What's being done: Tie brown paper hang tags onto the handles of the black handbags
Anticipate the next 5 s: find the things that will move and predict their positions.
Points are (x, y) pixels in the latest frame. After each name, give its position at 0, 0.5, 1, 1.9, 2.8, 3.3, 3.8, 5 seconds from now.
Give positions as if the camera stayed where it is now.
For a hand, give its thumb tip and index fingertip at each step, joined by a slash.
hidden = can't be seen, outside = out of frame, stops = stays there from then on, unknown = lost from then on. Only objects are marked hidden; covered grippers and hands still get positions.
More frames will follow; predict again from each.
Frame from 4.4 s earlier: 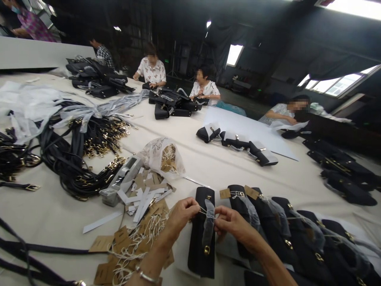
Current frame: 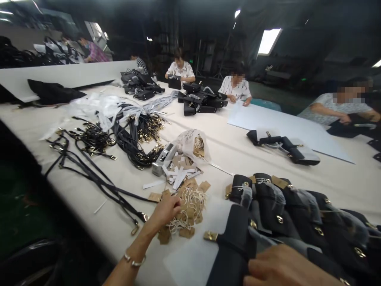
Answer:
brown paper hang tag with string: hidden hidden (182, 226) (183, 244) (194, 251) (199, 225) (220, 242) outside
left hand: (179, 208)/(180, 210) (186, 232)/(191, 227) (188, 221)/(185, 223) (196, 211)/(191, 212) (198, 229)/(194, 225) (198, 213)/(191, 213) (190, 201)/(189, 204) (232, 273)/(232, 271)

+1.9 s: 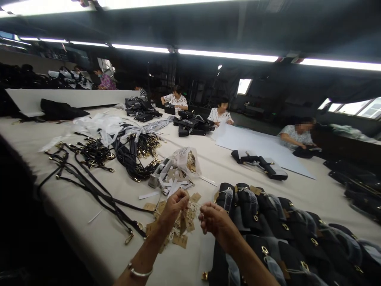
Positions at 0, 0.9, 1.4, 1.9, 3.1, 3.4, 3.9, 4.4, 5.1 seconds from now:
brown paper hang tag with string: (181, 221) (189, 225) (192, 213) (208, 223) (262, 273) (253, 272) (258, 284) (242, 273) (240, 277)
left hand: (190, 195)/(187, 200) (192, 213)/(189, 214) (192, 201)/(186, 206) (186, 197)/(184, 202) (217, 247)/(217, 246) (240, 254)/(239, 256) (227, 237)/(227, 241) (227, 266)/(227, 272) (221, 260)/(219, 260)
right hand: (201, 205)/(203, 209) (211, 196)/(209, 197) (213, 199)/(215, 195) (206, 222)/(210, 223) (261, 268)/(267, 282) (251, 275)/(248, 242) (244, 261)/(249, 282) (222, 260)/(231, 284) (224, 261)/(227, 278)

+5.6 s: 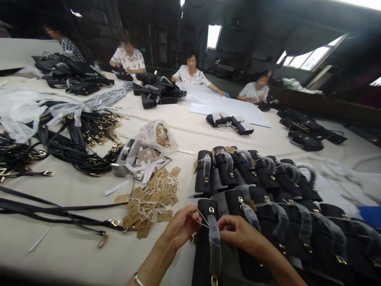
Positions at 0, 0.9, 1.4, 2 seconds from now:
brown paper hang tag with string: (226, 229) (214, 205) (207, 209) (194, 212)
left hand: (199, 207)/(194, 212) (201, 203)/(201, 206) (203, 213)/(204, 213) (193, 205)/(187, 203)
right hand: (215, 236)/(217, 235) (215, 205)/(220, 215) (208, 211)/(208, 216) (204, 244)/(200, 226)

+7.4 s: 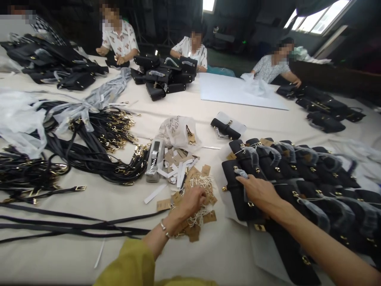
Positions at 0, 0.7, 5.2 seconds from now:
brown paper hang tag with string: (205, 199) (199, 205) (247, 177)
left hand: (202, 199)/(206, 199) (191, 209)/(189, 209) (232, 175)/(232, 175)
right hand: (249, 183)/(237, 180) (196, 212)/(193, 202) (249, 168)/(246, 175)

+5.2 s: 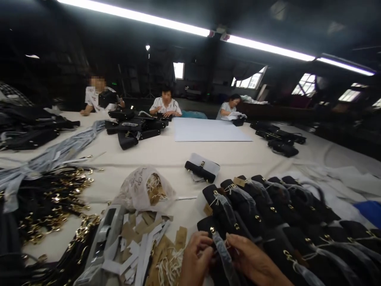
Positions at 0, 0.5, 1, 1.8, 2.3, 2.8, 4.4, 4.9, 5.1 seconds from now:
black handbag with wrapped handle: (202, 168) (202, 168) (202, 168) (202, 168) (202, 168) (202, 168) (188, 182) outside outside
brown paper hang tag with string: (229, 248) (219, 251) (208, 254) (213, 229) (214, 233) (220, 214) (211, 213) stops
right hand: (227, 232)/(227, 243) (226, 209)/(226, 226) (226, 221)/(222, 218) (214, 229)/(213, 233) (211, 220)/(214, 226) (217, 205)/(219, 209) (208, 167)/(214, 176) unknown

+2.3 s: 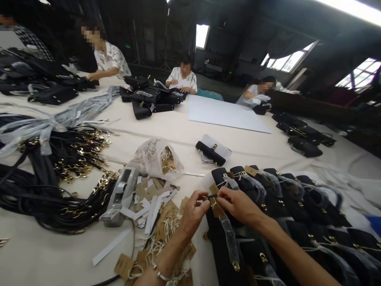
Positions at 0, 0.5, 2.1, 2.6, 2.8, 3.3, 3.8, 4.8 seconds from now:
black handbag with wrapped handle: (213, 150) (213, 150) (202, 160) outside outside outside (229, 276) outside
brown paper hang tag with string: (217, 210) (226, 195) (216, 192) stops
left hand: (209, 201)/(210, 198) (203, 216)/(205, 213) outside outside outside (198, 236)/(199, 236) (212, 187)/(208, 183) outside
right hand: (218, 199)/(220, 204) (227, 187)/(227, 191) (229, 149)/(232, 160) unknown

